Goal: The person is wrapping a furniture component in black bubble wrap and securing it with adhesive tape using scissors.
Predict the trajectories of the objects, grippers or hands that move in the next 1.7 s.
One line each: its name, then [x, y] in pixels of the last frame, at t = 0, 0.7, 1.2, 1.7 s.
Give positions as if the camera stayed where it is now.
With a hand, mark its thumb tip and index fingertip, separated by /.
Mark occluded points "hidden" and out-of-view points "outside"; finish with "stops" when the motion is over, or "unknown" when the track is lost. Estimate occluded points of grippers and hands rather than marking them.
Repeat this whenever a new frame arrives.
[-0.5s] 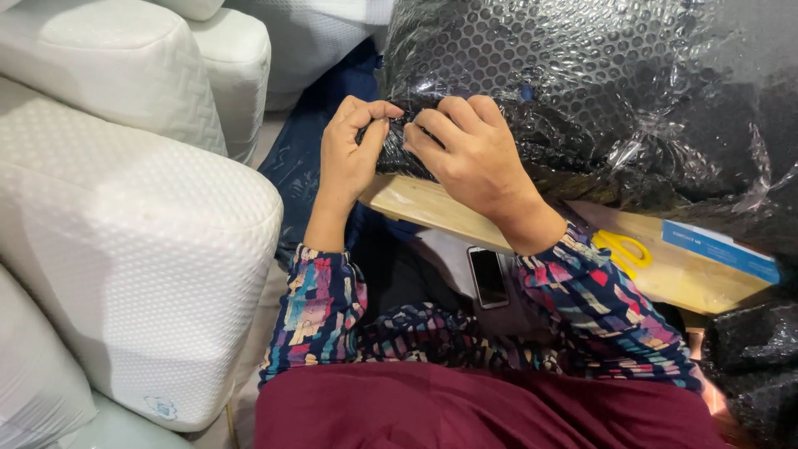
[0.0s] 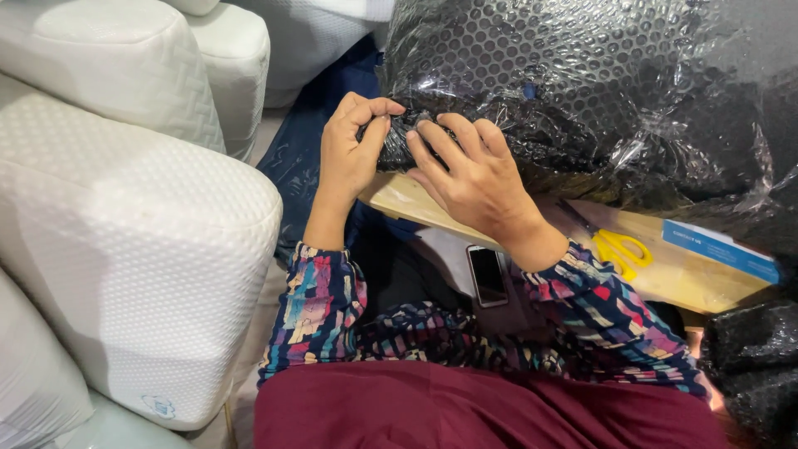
right hand: [410, 165]/[410, 136] [431, 137]/[429, 124] [414, 138]/[419, 118] [419, 128]/[417, 105]

